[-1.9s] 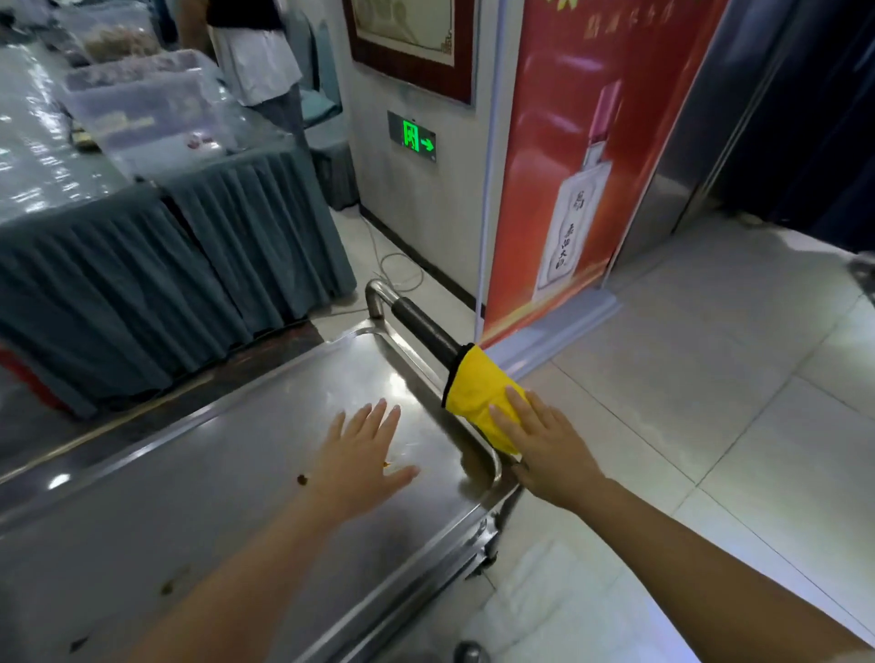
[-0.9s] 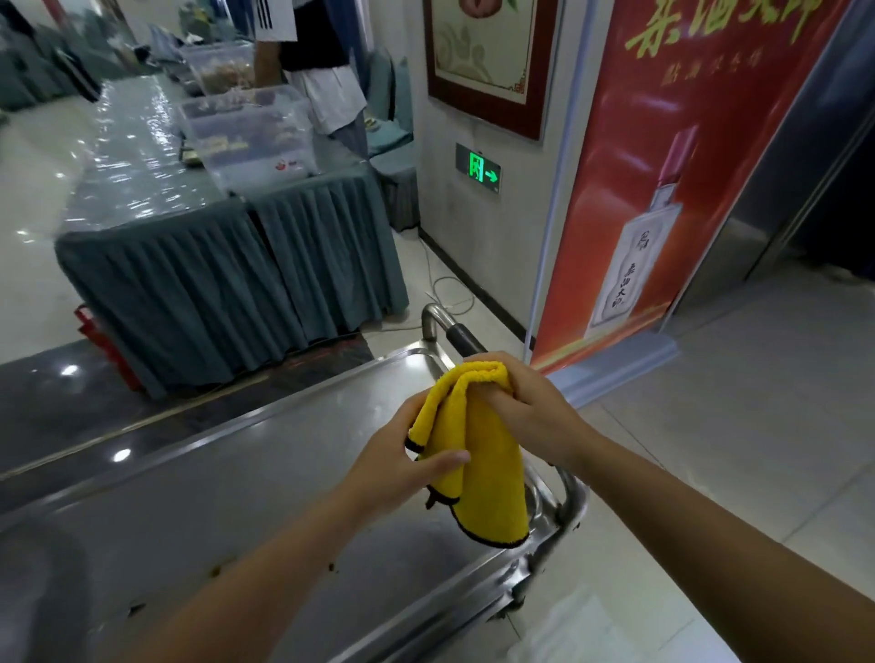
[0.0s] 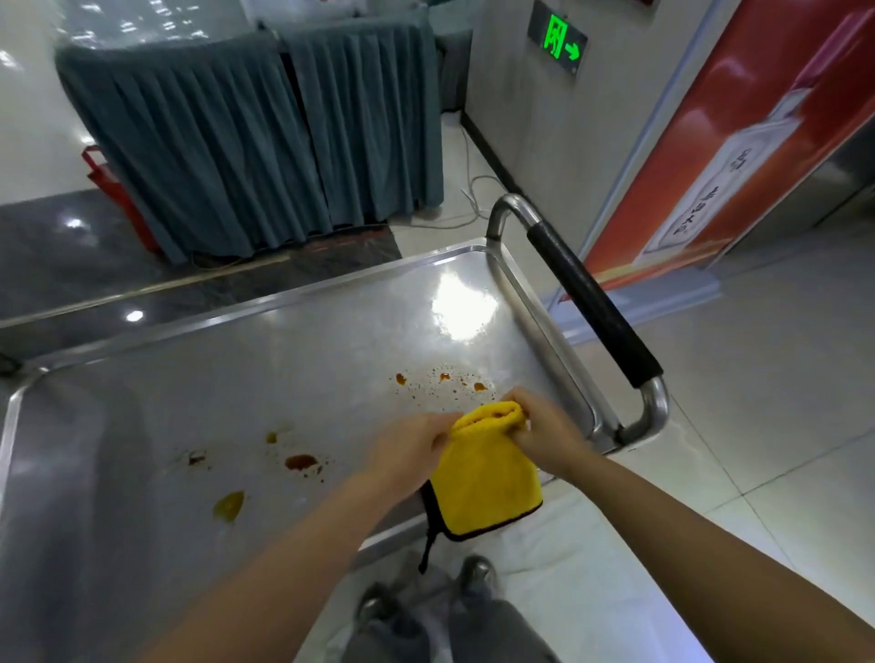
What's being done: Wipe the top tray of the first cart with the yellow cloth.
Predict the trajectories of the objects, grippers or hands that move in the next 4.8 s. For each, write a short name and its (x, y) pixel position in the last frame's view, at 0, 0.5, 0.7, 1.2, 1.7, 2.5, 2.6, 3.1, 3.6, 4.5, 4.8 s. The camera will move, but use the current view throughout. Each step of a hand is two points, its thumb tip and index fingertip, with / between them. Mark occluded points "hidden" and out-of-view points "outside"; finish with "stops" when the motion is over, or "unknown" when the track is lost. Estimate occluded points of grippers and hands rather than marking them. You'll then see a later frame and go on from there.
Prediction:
yellow cloth with black trim: (483, 472) (474, 469) (475, 471) (475, 431) (495, 418) (405, 288) (407, 285) (491, 349) (504, 350) (529, 381) (534, 433)
left hand: (458, 425)/(468, 425) (458, 525)/(475, 495) (437, 521)/(446, 477) (429, 522)/(429, 476) (441, 481)/(373, 468) (444, 476)/(374, 463) (442, 477)/(374, 463) (443, 474)/(374, 461) (447, 475)/(376, 460) (454, 474)/(378, 460) (447, 490)/(377, 467)
right hand: (504, 422)/(500, 419) (490, 515)/(473, 463) (461, 530)/(454, 473) (459, 479)/(465, 420) (501, 477)/(484, 420) (398, 323)/(390, 288) (404, 318)/(394, 285) (483, 391)/(479, 349) (493, 385)/(493, 345) (522, 427)/(518, 383) (523, 501)/(517, 439)

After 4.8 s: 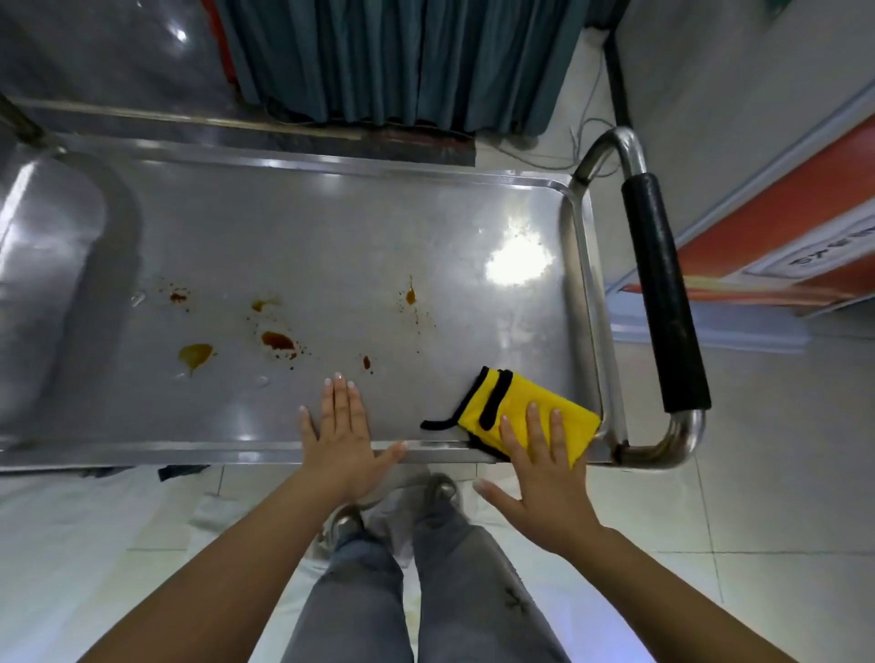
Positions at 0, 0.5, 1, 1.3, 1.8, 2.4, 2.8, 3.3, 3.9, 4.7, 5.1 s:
yellow cloth with black trim: (526, 417) (428, 398) (415, 326) (403, 224) (368, 238) (354, 371) (313, 415) (281, 338) (252, 178) (218, 374) (179, 361)
left hand: (409, 435)/(348, 381) (299, 438)/(222, 403) (301, 432)/(208, 408) (295, 429)/(206, 406) (298, 428)/(210, 404) (280, 444)/(208, 407) (192, 429)/(90, 383) (177, 425)/(76, 378) (184, 411)/(90, 374) (129, 424)/(74, 370) (35, 423)/outside
right hand: (481, 480)/(506, 415) (385, 456)/(410, 397) (383, 368)/(396, 315) (374, 262)/(382, 219) (354, 285)/(344, 243) (331, 426)/(331, 365) (286, 484)/(289, 415) (266, 392)/(260, 335) (217, 217)/(232, 174) (187, 427)/(197, 380) (129, 414)/(158, 360)

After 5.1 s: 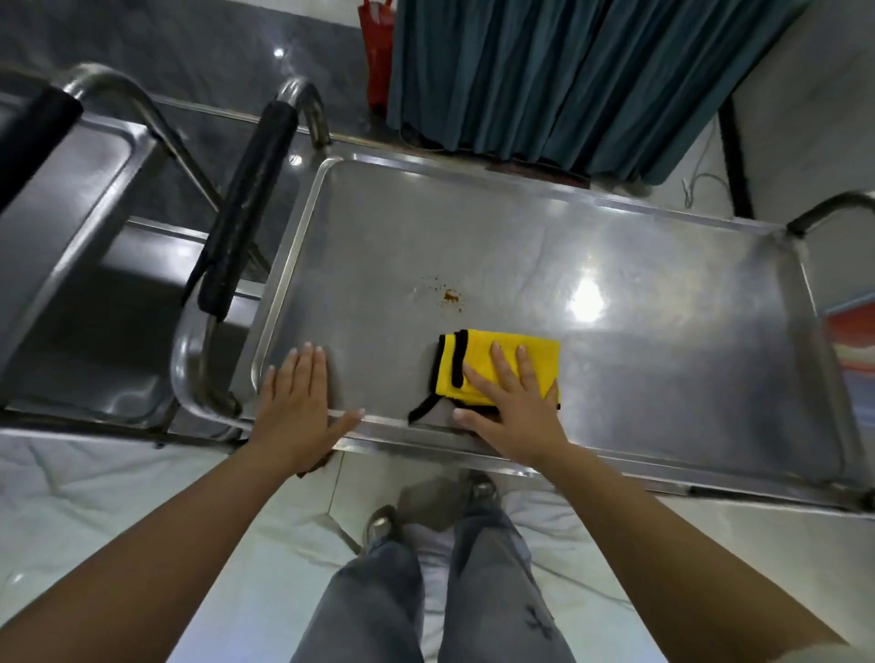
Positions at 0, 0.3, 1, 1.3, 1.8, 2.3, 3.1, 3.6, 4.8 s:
yellow cloth with black trim: (496, 369) (483, 394) (435, 183) (407, 212) (408, 354) (349, 288) (364, 166) (371, 276) (552, 383)
left hand: (365, 407)/(312, 345) (362, 371)/(314, 313) (349, 375)/(315, 329) (344, 367)/(310, 321) (336, 361)/(304, 323) (288, 356)/(259, 315) (320, 345)/(285, 312) (318, 355)/(300, 314) (405, 385)/(396, 345)
right hand: (458, 412)/(464, 365) (450, 441)/(465, 376) (405, 211)/(412, 178) (384, 256)/(381, 212) (386, 413)/(381, 359) (325, 333)/(323, 287) (340, 187)/(345, 160) (350, 313)/(351, 273) (527, 412)/(543, 368)

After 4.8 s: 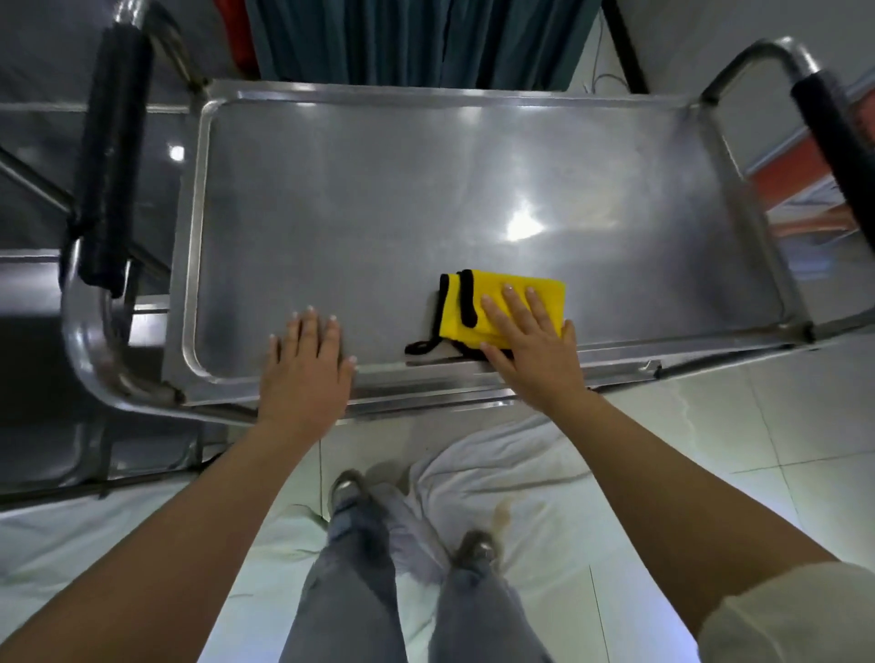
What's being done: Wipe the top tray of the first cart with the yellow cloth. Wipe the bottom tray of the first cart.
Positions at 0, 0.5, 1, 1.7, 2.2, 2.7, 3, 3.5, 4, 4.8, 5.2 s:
yellow cloth with black trim: (500, 309) (527, 338) (599, 430) (472, 371) (494, 354) (470, 364) (409, 363) (378, 382) (307, 357) (411, 345) (384, 347)
left hand: (349, 354)/(329, 314) (431, 438)/(394, 392) (460, 474)/(440, 430) (420, 371)/(400, 344) (423, 374)/(396, 342) (333, 368)/(300, 347) (322, 370)/(281, 352) (311, 381)/(269, 375) (308, 380)/(266, 374) (322, 381)/(313, 365) (355, 369)/(332, 354)
right hand: (483, 345)/(489, 297) (551, 356)/(521, 320) (618, 445)/(595, 407) (467, 389)/(460, 363) (476, 364)/(479, 340) (460, 380)/(457, 351) (398, 378)/(391, 354) (374, 394)/(360, 377) (303, 371)/(288, 354) (400, 358)/(396, 333) (368, 360)/(361, 338)

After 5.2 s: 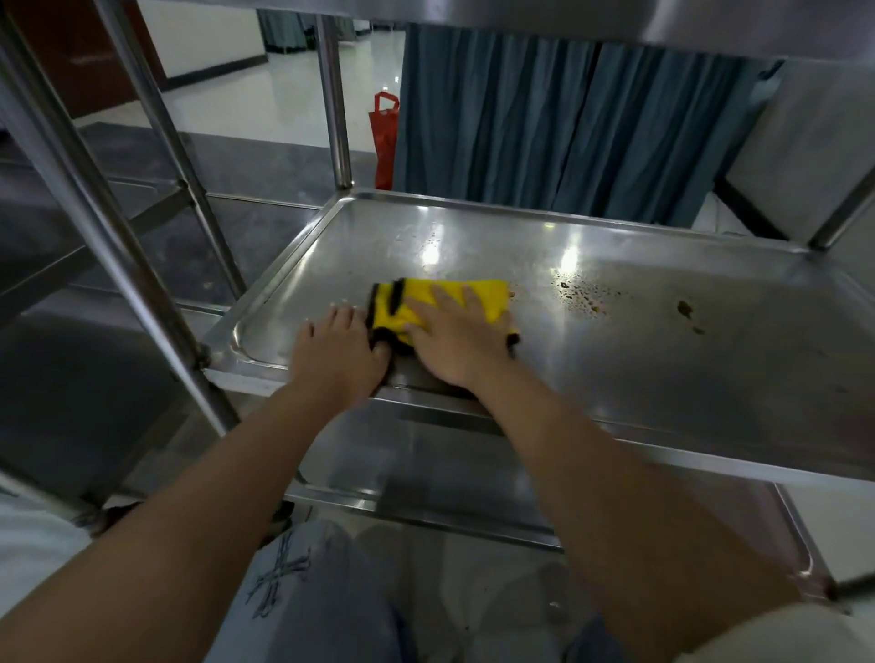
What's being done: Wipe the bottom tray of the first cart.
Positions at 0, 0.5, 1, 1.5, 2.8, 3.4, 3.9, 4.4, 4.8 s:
yellow cloth with black trim: (440, 312) (589, 314) (581, 355) (665, 364) outside outside outside (638, 338) outside
left hand: (381, 335)/(354, 311) (394, 338)/(369, 309) (490, 340)/(473, 340) (539, 359)/(511, 331) (648, 402)/(585, 328) (663, 400)/(593, 325) (668, 401)/(598, 325) (592, 343)/(571, 339) (602, 358)/(565, 335)
right hand: (408, 320)/(407, 292) (560, 319)/(567, 292) (555, 379)/(560, 334) (619, 381)/(626, 346) (844, 384)/(843, 359) (869, 386)/outside (859, 399)/(867, 378) (625, 355)/(623, 314) (864, 390)/outside

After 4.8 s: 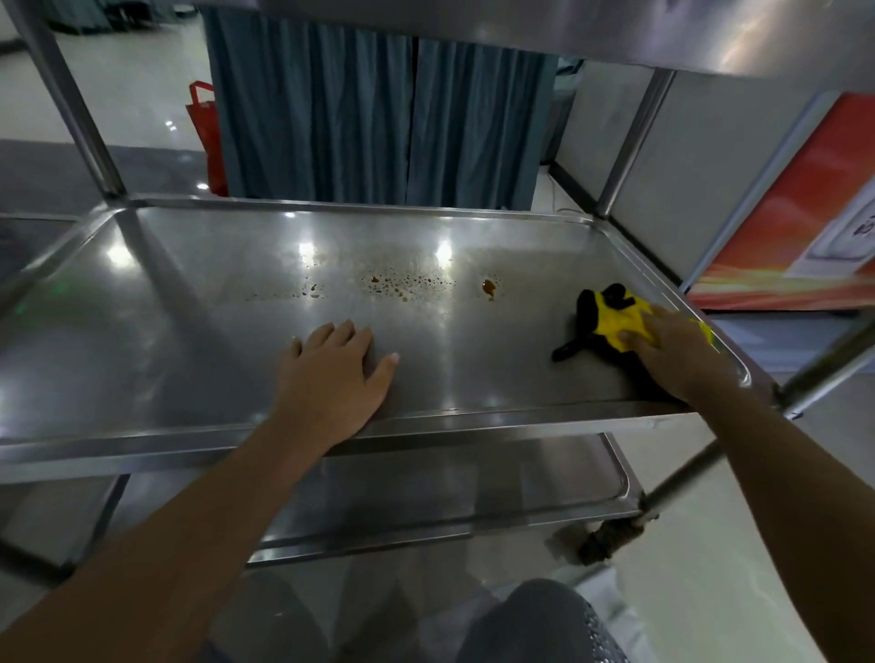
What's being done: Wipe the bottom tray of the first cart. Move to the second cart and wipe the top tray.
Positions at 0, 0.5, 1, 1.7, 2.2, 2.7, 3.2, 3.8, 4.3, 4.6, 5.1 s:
yellow cloth with black trim: (636, 325) (570, 353) (789, 126) hidden hidden outside outside outside outside outside outside
left hand: (394, 352)/(368, 333) (391, 363)/(363, 336) (387, 193)/(358, 251) unknown
right hand: (624, 337)/(635, 327) (590, 386)/(560, 345) outside/(682, 55) unknown

